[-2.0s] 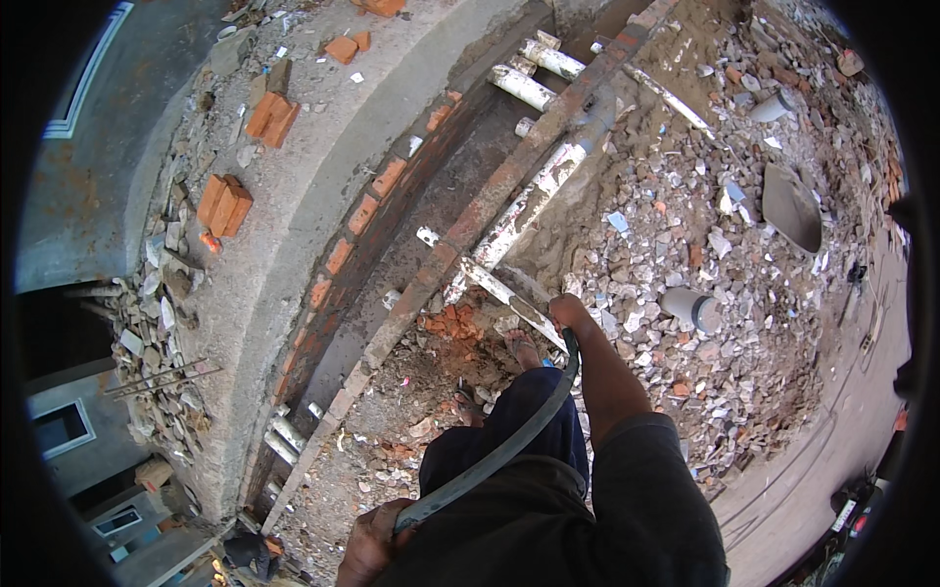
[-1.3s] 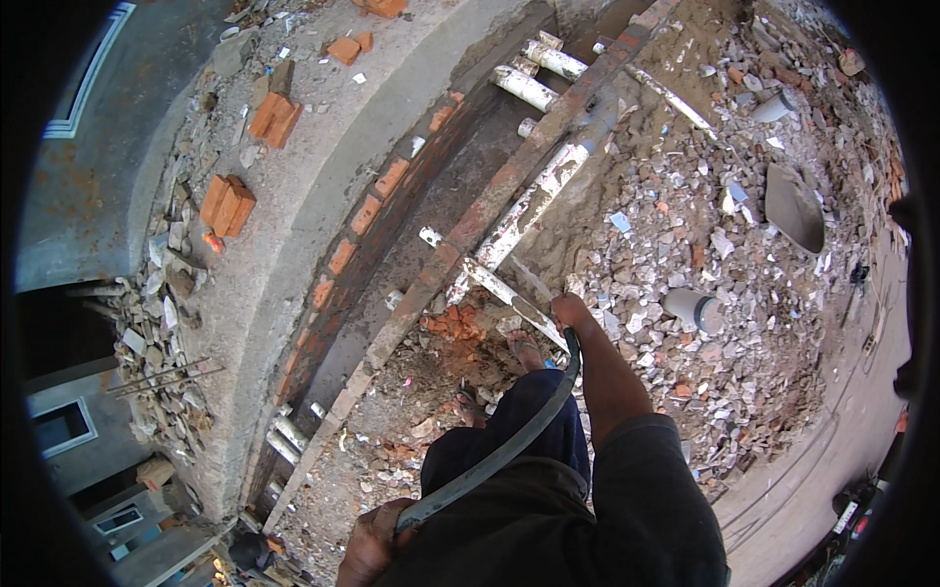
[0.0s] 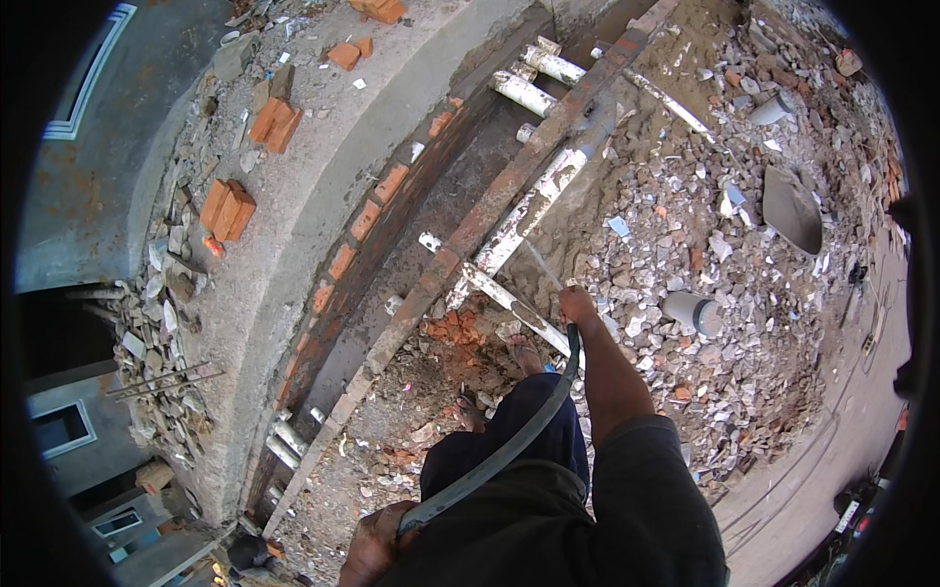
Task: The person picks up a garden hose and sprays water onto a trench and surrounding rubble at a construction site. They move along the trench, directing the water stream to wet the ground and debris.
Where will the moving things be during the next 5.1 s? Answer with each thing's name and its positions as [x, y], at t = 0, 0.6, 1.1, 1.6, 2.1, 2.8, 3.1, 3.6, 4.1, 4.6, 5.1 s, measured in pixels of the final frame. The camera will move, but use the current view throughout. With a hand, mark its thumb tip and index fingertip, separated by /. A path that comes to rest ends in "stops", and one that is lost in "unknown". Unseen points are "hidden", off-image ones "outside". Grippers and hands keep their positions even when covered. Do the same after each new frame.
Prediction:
gray-green garden hose: [507, 452] [509, 450] [511, 450] [512, 449] [516, 443] [519, 441] [521, 439] [521, 440] [523, 445] [527, 437] [522, 448]
right hand: [562, 292]/[560, 293] [569, 281]/[568, 282] [568, 286]/[568, 288] [573, 287]/[575, 287] [580, 279]/[581, 281] [585, 278]/[586, 278] [590, 272]/[593, 271] [583, 287]/[583, 289] [584, 296]/[584, 298] [597, 272]/[599, 271] [584, 306]/[585, 309]

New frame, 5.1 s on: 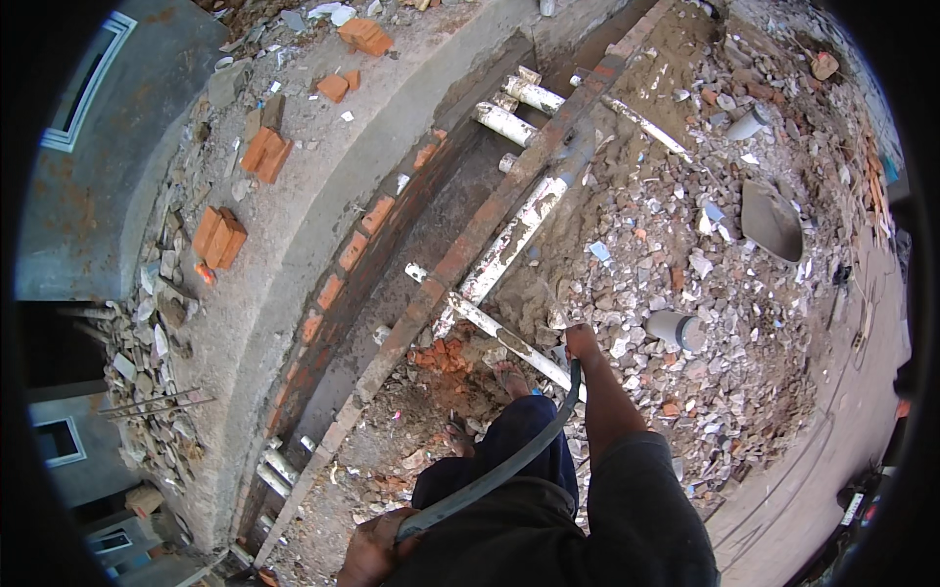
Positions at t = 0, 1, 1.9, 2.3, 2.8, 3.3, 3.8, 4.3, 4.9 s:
gray-green garden hose: [510, 467] [507, 467] [506, 471] [510, 470] [510, 465] [523, 448] stops
right hand: [567, 330]/[567, 332] [569, 327]/[571, 328] [556, 333]/[554, 335] [560, 326]/[561, 327] [567, 313]/[567, 314] [590, 286]/[593, 286] [590, 282]/[595, 281] [593, 280]/[600, 276] [584, 283]/[587, 280]

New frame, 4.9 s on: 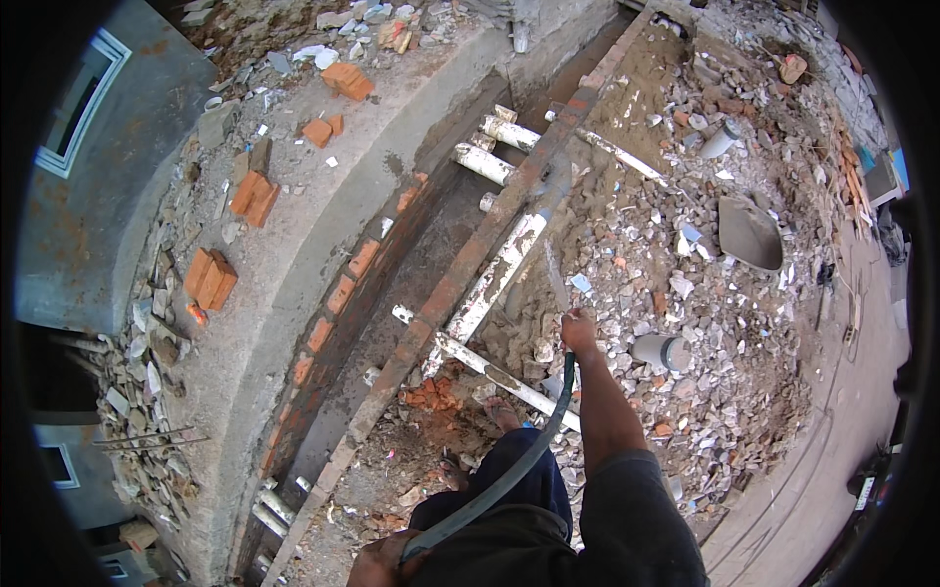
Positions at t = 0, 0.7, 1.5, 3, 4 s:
gray-green garden hose: [510, 478] [470, 466] [460, 481] [426, 490] [444, 514]
left hand: [424, 555]/[417, 533] [395, 566]/[385, 547] [389, 574]/[379, 558] outside/[374, 583] outside/[371, 584]
right hand: [564, 315]/[568, 313] [514, 312]/[521, 313] [495, 325]/[499, 321] [469, 343]/[473, 345] [481, 389]/[486, 390]

